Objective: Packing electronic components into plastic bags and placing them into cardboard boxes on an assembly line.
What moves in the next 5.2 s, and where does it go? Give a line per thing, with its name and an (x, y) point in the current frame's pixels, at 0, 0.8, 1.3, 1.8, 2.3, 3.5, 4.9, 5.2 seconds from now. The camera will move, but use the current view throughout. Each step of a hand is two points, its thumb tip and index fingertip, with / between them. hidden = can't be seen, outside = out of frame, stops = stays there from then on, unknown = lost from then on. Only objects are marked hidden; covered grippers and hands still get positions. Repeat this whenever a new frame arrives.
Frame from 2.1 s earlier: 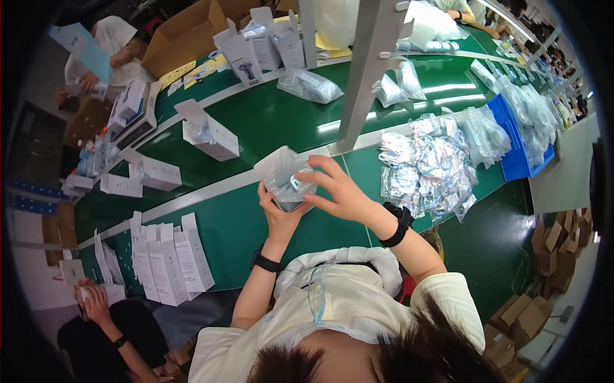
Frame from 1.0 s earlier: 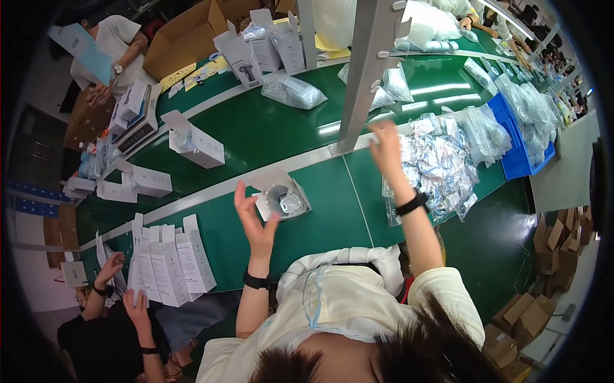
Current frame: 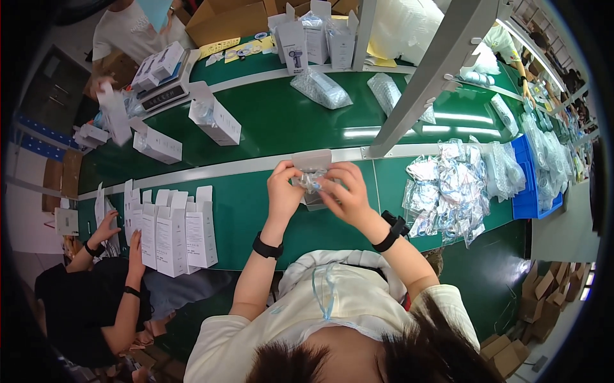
white product box: (313, 182) (297, 138) (193, 113) stops
white product box: (201, 231) (213, 224) (253, 201) (287, 200) (307, 196) (307, 183) (250, 90) (250, 90)
white product box: (171, 237) (171, 237) (171, 237) (171, 237) (171, 237) (171, 237) (267, 198) (272, 185)
bubble-wrapped handheld fan: (309, 182) (291, 133) (232, 87) stops
bubble-wrapped handheld fan: (321, 88) (321, 88) (321, 88) (299, 101) (332, 131) (311, 186) (247, 84) (247, 84)
bubble-wrapped handheld fan: (386, 94) (386, 94) (386, 94) (386, 94) (386, 94) (386, 94) (386, 94) (312, 109)
small clear accessory bag: (315, 181) (307, 155) (261, 111) (261, 111) hidden hidden hidden hidden
small clear accessory bag: hidden hidden hidden hidden hidden (347, 183) (265, 104) (265, 104)
left hand: (305, 183)/(301, 177) (224, 232)/(213, 206) (267, 218)/(263, 193) (294, 198)/(275, 169) (314, 202)/(296, 168) (305, 195)/(300, 186) (282, 212)/(265, 179) (285, 202)/(268, 172)
right hand: (325, 189)/(320, 180) (300, 169)/(312, 126) (285, 106)/(295, 80) (299, 103)/(301, 73) (330, 131)/(363, 103) (366, 174)/(370, 170) (286, 97)/(291, 72) (310, 107)/(319, 83)

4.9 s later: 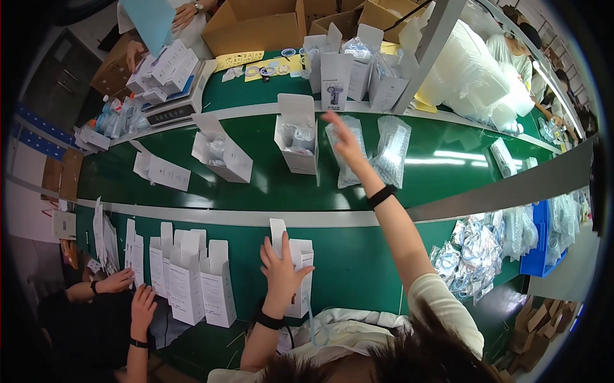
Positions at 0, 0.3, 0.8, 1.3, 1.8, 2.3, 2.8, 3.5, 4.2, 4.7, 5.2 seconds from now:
white product box: (296, 268) (305, 262) (368, 279) (364, 274) (364, 278) (361, 275) (351, 280) (397, 149) stops
white product box: (217, 285) (217, 285) (217, 285) (217, 285) (217, 285) (217, 285) (218, 280) (288, 273) (279, 270) (347, 257) (351, 254)
bubble-wrapped handheld fan: (347, 148) (346, 155) (405, 239) (357, 268) (360, 275) (361, 274) (353, 276) (398, 153) stops
bubble-wrapped handheld fan: (390, 150) (390, 150) (390, 150) (390, 150) (390, 150) (390, 150) (390, 150) (390, 150) (329, 184) (405, 240) (359, 263)
small clear accessory bag: hidden hidden hidden (470, 263) (465, 303) (377, 304) (363, 308) (401, 152) (401, 152) hidden hidden
left hand: (305, 271)/(289, 237) (310, 265)/(295, 234) (356, 275)/(339, 257) (347, 279)/(329, 262) (343, 267)/(339, 258) (340, 261)/(336, 257) (234, 278)/(221, 261) (292, 270)/(272, 239) (287, 285)/(270, 252) (355, 281)/(334, 261) (363, 281)/(346, 267)
right hand: (323, 144)/(330, 112) (343, 152)/(355, 124) (398, 232)/(437, 205) (440, 250)/(446, 237) (443, 248)/(446, 248) (342, 294)/(348, 281) (348, 287)/(358, 250) (386, 157)/(421, 144) (324, 178)/(337, 139) (403, 256)/(457, 220) (425, 262)/(434, 244)

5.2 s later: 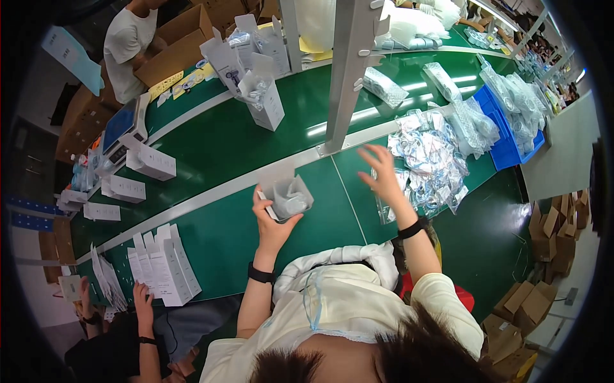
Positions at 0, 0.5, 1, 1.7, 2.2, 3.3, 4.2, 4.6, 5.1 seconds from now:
white product box: (286, 196) (266, 205) (257, 209) (262, 172) (259, 90) (222, 114) stops
white product box: (178, 269) (178, 269) (178, 269) (178, 269) (205, 269) (234, 243) (299, 179) (305, 180) (296, 178)
white product box: hidden hidden (147, 271) (147, 271) (179, 263) (171, 263) stops
white product box: hidden hidden (134, 272) (134, 272) (156, 252) (156, 261) stops
bubble-wrapped handheld fan: (290, 199) (266, 204) (263, 206) (275, 167) (266, 79) (217, 105) (217, 105) (217, 105) hidden
bubble-wrapped handheld fan: (384, 86) (384, 86) (384, 86) (384, 86) (384, 86) (314, 97) (331, 155) (346, 151) (312, 173)
small clear accessory bag: hidden (356, 168) (279, 208) (299, 169) hidden hidden hidden hidden hidden
left hand: (301, 215)/(271, 201) (267, 208)/(257, 208) (265, 202)/(257, 203) (134, 276)/(122, 279) (168, 267)/(155, 266) (259, 250)/(232, 228) (309, 205)/(290, 180) (319, 200)/(294, 181) (322, 198)/(291, 192)
right hand: (361, 181)/(358, 159) (363, 166)/(366, 149) (288, 227)/(284, 218) (291, 188)/(296, 159) (270, 101)/(293, 76) (316, 92)/(317, 71) (359, 144)/(371, 129) (369, 134)/(387, 123) (315, 186)/(309, 169)

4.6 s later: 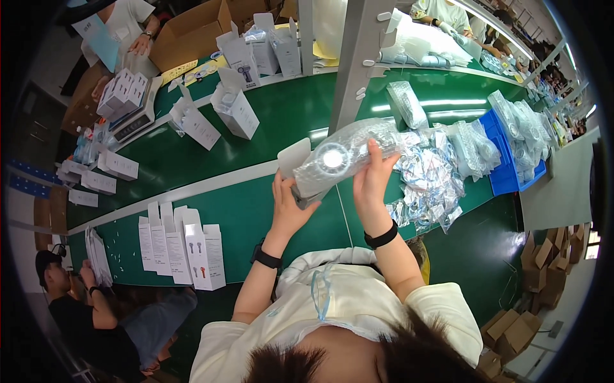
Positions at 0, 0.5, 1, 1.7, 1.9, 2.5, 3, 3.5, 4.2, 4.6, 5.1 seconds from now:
white product box: (303, 179) (292, 177) (297, 192) (301, 188) (304, 187) (309, 189) (304, 185) (316, 187) (220, 128) stops
white product box: (205, 254) (205, 254) (205, 254) (205, 254) (205, 254) (205, 254) (205, 254) (205, 254) (256, 229) (271, 208) (317, 169)
bubble-wrapped handheld fan: (345, 155) (302, 175) (299, 198) (303, 190) (303, 189) (309, 192) (305, 192) (311, 188) (214, 123) stops
bubble-wrapped handheld fan: (407, 104) (407, 104) (407, 104) (407, 104) (407, 104) (407, 104) (407, 104) (407, 104) (407, 104) (346, 98) (395, 124)
small clear accessory bag: hidden hidden (415, 163) (404, 155) (377, 166) (310, 191) (310, 184) (303, 193) (263, 109) (263, 109) hidden
left hand: (314, 200)/(292, 179) (317, 200)/(288, 189) (310, 206)/(293, 187) (300, 188)/(292, 186) (298, 186)/(290, 184) (301, 183)/(295, 183) (302, 182)/(295, 183) (266, 193)/(250, 180) (267, 242)/(252, 206) (281, 223)/(263, 194) (326, 193)/(298, 173)
right hand: (369, 142)/(389, 134) (312, 186)/(308, 169) (409, 173)/(413, 159) (406, 165)/(409, 149) (383, 166)/(391, 152) (320, 206)/(311, 197) (319, 201)/(318, 195) (316, 214)/(314, 176) (307, 164)/(310, 142) (370, 116)/(376, 104) (402, 142)/(416, 132)

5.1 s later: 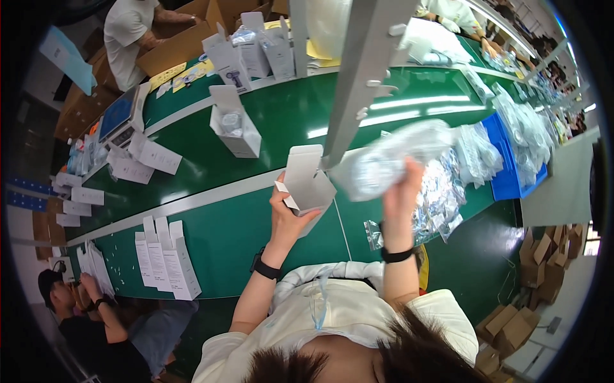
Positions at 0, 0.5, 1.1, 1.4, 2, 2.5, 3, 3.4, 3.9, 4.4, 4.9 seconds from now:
white product box: (307, 190) (300, 195) (292, 216) (289, 217) (283, 219) (264, 228) (246, 156) (239, 110) (222, 120) stops
white product box: (183, 264) (183, 264) (183, 264) (183, 264) (183, 264) (183, 264) (189, 265) (211, 254) (192, 229) (191, 221) (191, 221)
white product box: (161, 260) (161, 260) (161, 260) (161, 260) (161, 260) (161, 260) (161, 260) (161, 260) (167, 234) stops
white product box: (145, 257) (145, 257) (145, 257) (145, 257) (145, 257) (145, 257) (145, 257) (145, 257) (145, 233) (142, 245) (142, 245)
bubble-wrapped handheld fan: (393, 159) (348, 214) (282, 254) (274, 261) (261, 253) (238, 249) (245, 159) (247, 102) (116, 170) stops
small clear accessory bag: hidden (386, 168) (371, 168) (308, 222) (310, 216) (296, 222) hidden hidden hidden hidden hidden
left hand: (318, 212)/(287, 193) (313, 213)/(274, 200) (290, 218)/(281, 215) (285, 206)/(279, 206) (285, 204)/(278, 205) (277, 215)/(263, 205) (205, 262)/(180, 246) (182, 256)/(151, 248) (175, 259)/(156, 255) (180, 261)/(158, 261) (402, 188)/(412, 177)
right hand: (400, 159)/(415, 145) (316, 206)/(313, 188) (371, 169)/(384, 148) (315, 222)/(312, 212) (322, 226)/(309, 217) (319, 237)/(315, 215) (274, 176)/(284, 153) (261, 127)/(283, 100) (199, 247)/(199, 217) (245, 233)/(240, 205) (480, 163)/(482, 147)

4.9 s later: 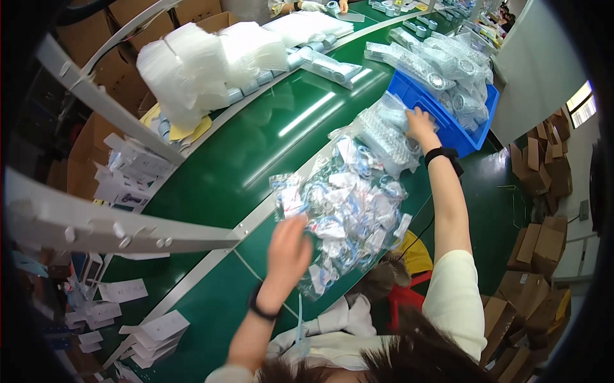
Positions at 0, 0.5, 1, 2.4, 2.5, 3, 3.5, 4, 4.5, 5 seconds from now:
white product box: (160, 330) (160, 330) (160, 330) (166, 328) (169, 324) (181, 327) (177, 320) (175, 318) (161, 309) (161, 309)
white product box: (153, 347) (153, 347) (153, 347) (153, 347) (153, 347) (153, 347) (153, 347) (153, 347) (153, 347) (170, 357)
bubble-wrapped handheld fan: (401, 117) (438, 126) (406, 228) (164, 315) (154, 314) (144, 331) (145, 326) (164, 332) (156, 316) (156, 316)
bubble-wrapped handheld fan: (384, 141) (388, 137) (274, 281) (209, 341) (209, 341) (209, 341) (209, 341) (209, 341) (239, 307) (219, 332)
left hand: (300, 239)/(303, 224) (376, 156)/(386, 144) (289, 282)/(300, 265) (186, 332)/(157, 336) (192, 328)/(162, 328) (202, 323)/(180, 333) (201, 322)/(180, 328) (201, 322)/(182, 328) (174, 329)/(153, 332) (188, 362)/(188, 367)
right hand: (409, 131)/(402, 112) (447, 158)/(449, 141) (414, 253)/(402, 213) (175, 300)/(176, 267) (168, 305)/(171, 270) (165, 319)/(143, 308) (163, 318)/(151, 312) (184, 328)/(168, 329) (243, 303)/(228, 279) (215, 313)/(210, 299)

